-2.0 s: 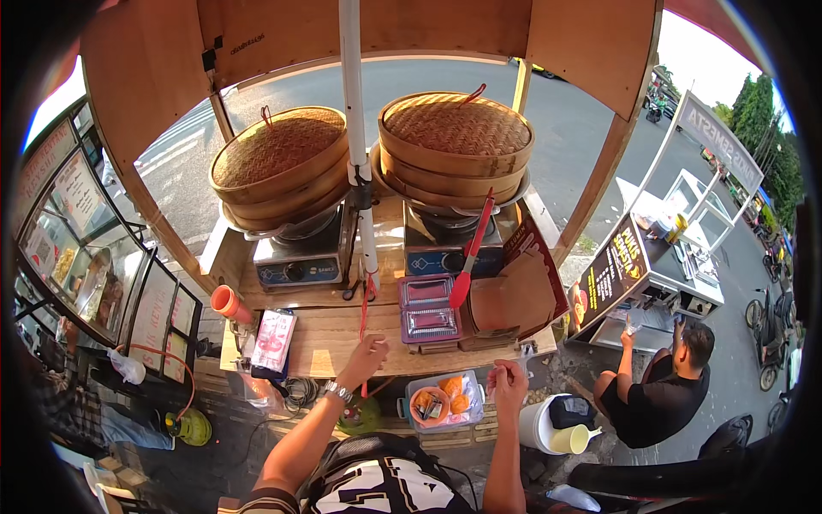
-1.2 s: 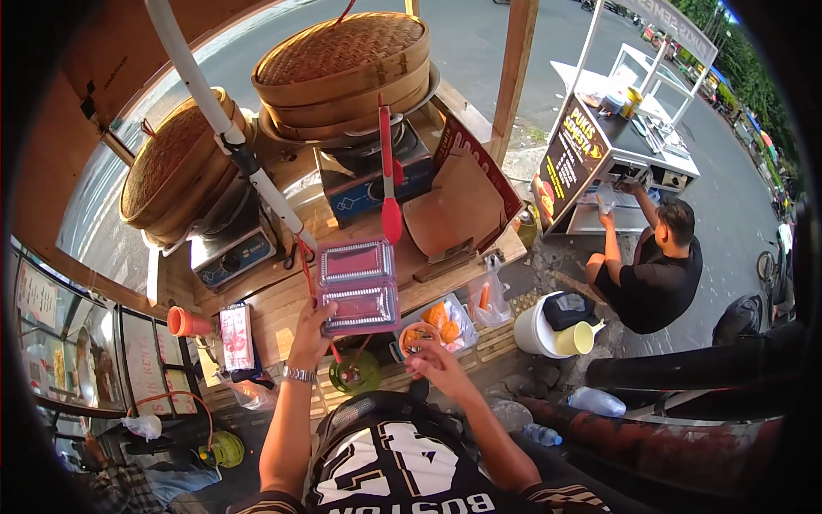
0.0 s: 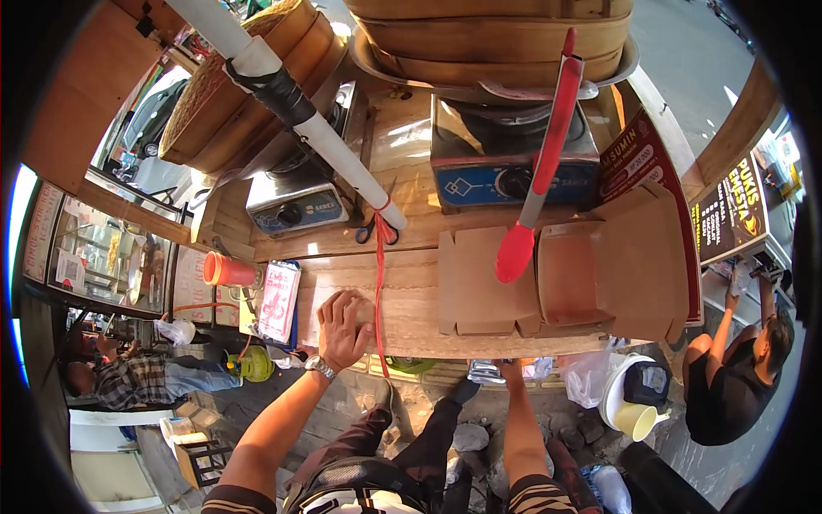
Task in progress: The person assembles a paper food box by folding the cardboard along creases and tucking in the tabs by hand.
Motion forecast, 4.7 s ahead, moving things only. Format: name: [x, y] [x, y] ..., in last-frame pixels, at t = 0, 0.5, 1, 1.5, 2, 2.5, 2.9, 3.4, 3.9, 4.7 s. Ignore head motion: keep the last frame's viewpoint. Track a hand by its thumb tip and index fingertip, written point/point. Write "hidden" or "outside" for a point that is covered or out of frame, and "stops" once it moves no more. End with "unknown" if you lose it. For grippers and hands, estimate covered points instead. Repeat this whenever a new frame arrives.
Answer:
stack of clear plastic trays: [487, 370] [491, 367] [462, 375] stops
red plastic string: [380, 276] [380, 276] [382, 276] [354, 285] [374, 230] [387, 215] [372, 230] [366, 256] [356, 262] [387, 204]
left hand: [370, 327]/[363, 300] [375, 330]/[366, 302] [384, 325]/[375, 297] [378, 295]/[380, 271] [374, 222]/[377, 219] [386, 217]/[386, 198] [383, 250]/[381, 238] [376, 266]/[374, 239] [383, 256]/[387, 250] [387, 208]/[381, 200]
right hand: [491, 362]/[500, 347] [498, 351]/[506, 344] [397, 261]/[418, 245] [382, 333]/[386, 326] [419, 228]/[426, 219] [415, 189]/[404, 188] [400, 233]/[396, 239] [400, 321]/[408, 321] [396, 293]/[400, 287] [398, 183]/[392, 182]

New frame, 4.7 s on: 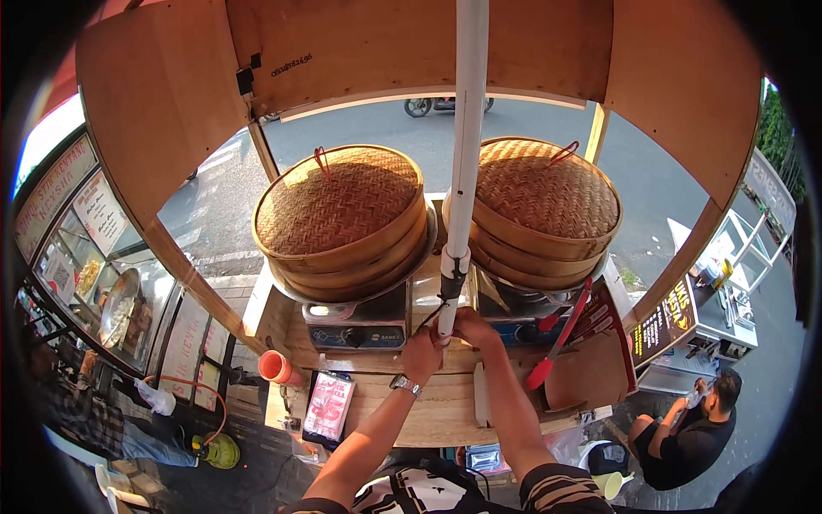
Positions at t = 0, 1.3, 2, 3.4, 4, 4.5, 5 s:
red plastic string: [443, 338] [442, 356] stops
brown paper food box with red print: [501, 391] [501, 391] [501, 391] [479, 408] [418, 420] [418, 422] [418, 428]
flat brown cardboard box blank: hidden hidden hidden [457, 410] [398, 424] [404, 423] [406, 392]
left hand: [437, 340]/[432, 334] [449, 341]/[442, 326] [450, 387]/[443, 387] [441, 421]/[435, 408] [374, 437]/[367, 433] [380, 438]/[375, 433] [375, 437]/[375, 435]
right hand: [441, 322]/[434, 320] [448, 377]/[449, 376] [564, 418]/[576, 420] [590, 394]/[599, 387] [582, 416]/[586, 423] [467, 442]/[475, 441] [439, 463]/[445, 461]

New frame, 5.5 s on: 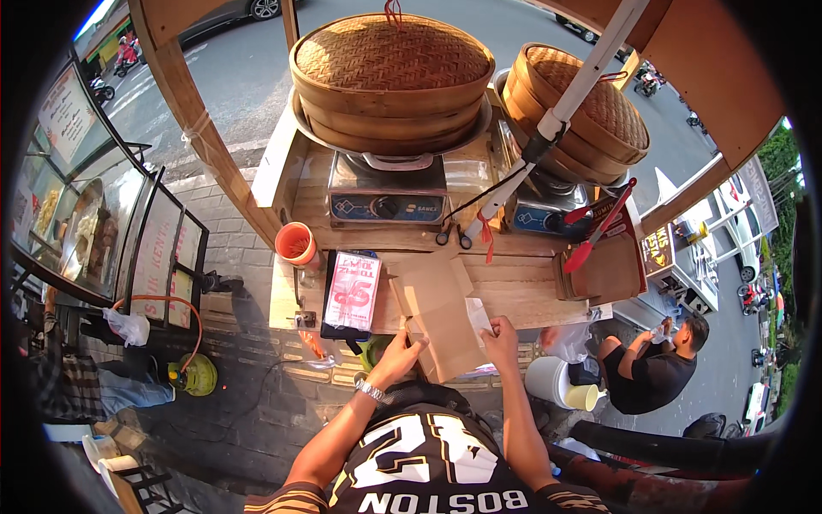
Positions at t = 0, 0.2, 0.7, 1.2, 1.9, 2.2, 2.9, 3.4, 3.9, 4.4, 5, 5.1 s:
brown paper food box with red print: [443, 319] [439, 321] [448, 305] [429, 312] [424, 330] [426, 321] [420, 327] [418, 325] [420, 348] [427, 323] [421, 309] [425, 310]
left hand: [424, 339]/[418, 331] [407, 335]/[395, 319] [443, 317]/[431, 323] [458, 336]/[455, 333] [448, 351]/[452, 338] [448, 350]/[450, 340] [440, 354]/[446, 341] [447, 340]/[445, 328] [439, 339]/[443, 327] [464, 363]/[448, 353] [442, 338]/[444, 349] [445, 335]/[446, 345]
right hand: [480, 329]/[490, 325] [471, 342]/[478, 346] [468, 345]/[471, 336] [475, 334]/[477, 336] [471, 335]/[478, 337] [471, 335]/[478, 336] [464, 337]/[472, 335] [466, 335]/[472, 330] [468, 340]/[468, 332] [456, 320]/[463, 321] [451, 340]/[456, 344] [453, 339]/[459, 344]

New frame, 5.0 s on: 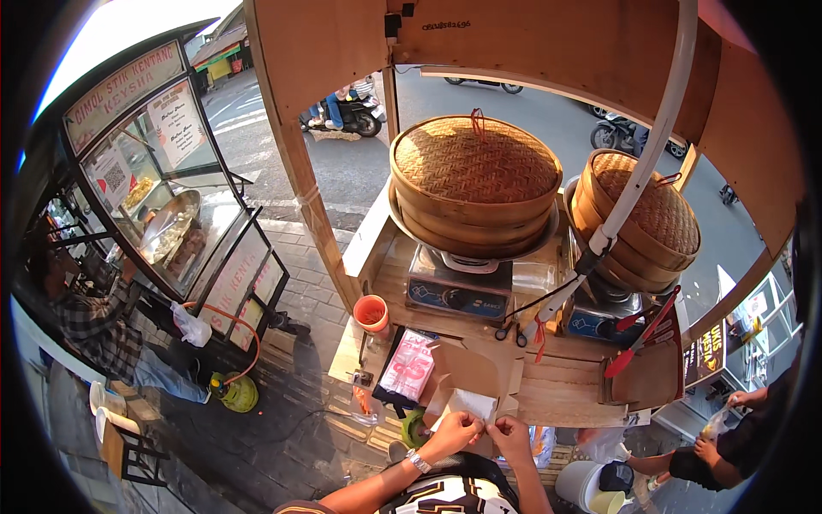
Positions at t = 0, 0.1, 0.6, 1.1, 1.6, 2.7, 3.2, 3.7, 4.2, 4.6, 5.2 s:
brown paper food box with red print: [467, 392] [470, 393] [473, 385] [462, 394] [450, 402] [520, 420] [515, 421] [523, 428] [526, 424] [527, 434] [523, 433]
left hand: [480, 422]/[479, 431] [483, 419]/[482, 429] [485, 415]/[485, 421] [482, 417]/[482, 418] [487, 417]/[485, 407] [467, 422]/[468, 408] [470, 415]/[468, 415] [474, 417]/[472, 418] [478, 422]/[478, 421] stops
right hand: [488, 425]/[492, 430] [490, 424]/[494, 430] [490, 419]/[493, 425] [489, 423]/[492, 419] [492, 423]/[498, 420] [481, 428]/[486, 419] [479, 425]/[487, 419] [484, 433]/[489, 424] [491, 427]/[491, 418] [515, 428]/[500, 419] [498, 431]/[490, 417]

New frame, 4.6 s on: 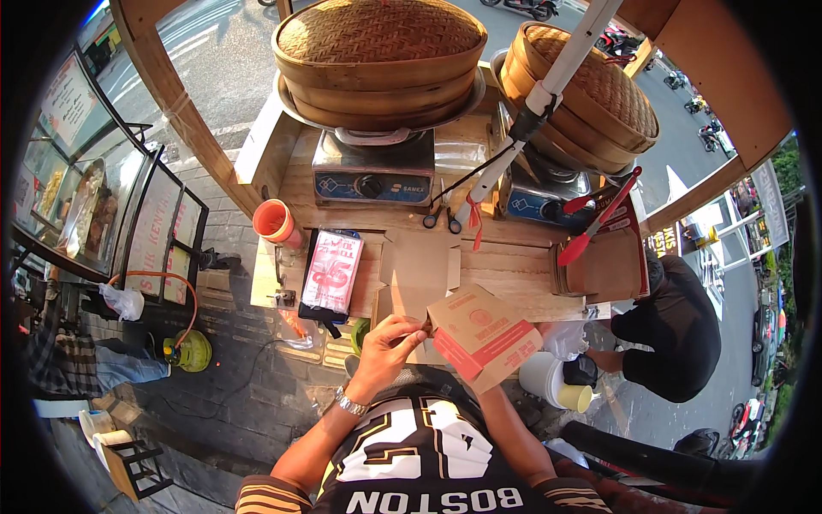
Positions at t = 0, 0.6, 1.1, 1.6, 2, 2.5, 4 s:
brown paper food box with red print: [478, 337] [473, 336] [474, 334] [475, 336] [472, 348] [457, 334] [431, 335]
left hand: [421, 334]/[423, 329] [418, 337]/[417, 333] [416, 337]/[415, 332] [419, 337]/[421, 330] [417, 338]/[418, 329] [414, 333]/[409, 327] [390, 326]/[388, 318]
right hand: [463, 330]/[445, 320] [444, 335]/[433, 319] [426, 346]/[434, 332] [451, 340]/[439, 325] [459, 332]/[435, 327] [420, 334]/[423, 327] [407, 337]/[407, 322]

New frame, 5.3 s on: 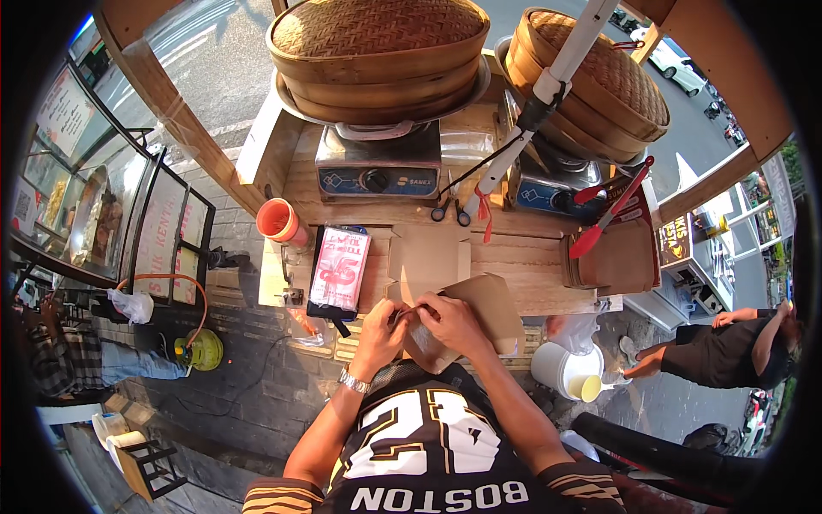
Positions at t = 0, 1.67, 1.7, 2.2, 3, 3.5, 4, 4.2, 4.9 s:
brown paper food box with red print: [462, 324] [457, 308] [456, 301] [432, 289] [440, 282] [453, 290] [458, 305] [460, 307] [471, 317]
right hand: [421, 310]/[421, 303] [413, 327]/[419, 322] [413, 326]/[421, 320] [429, 332]/[433, 329] [430, 324]/[430, 317] [423, 330]/[422, 319] [430, 325]/[428, 316] [432, 327]/[429, 320] [426, 322]/[425, 323]

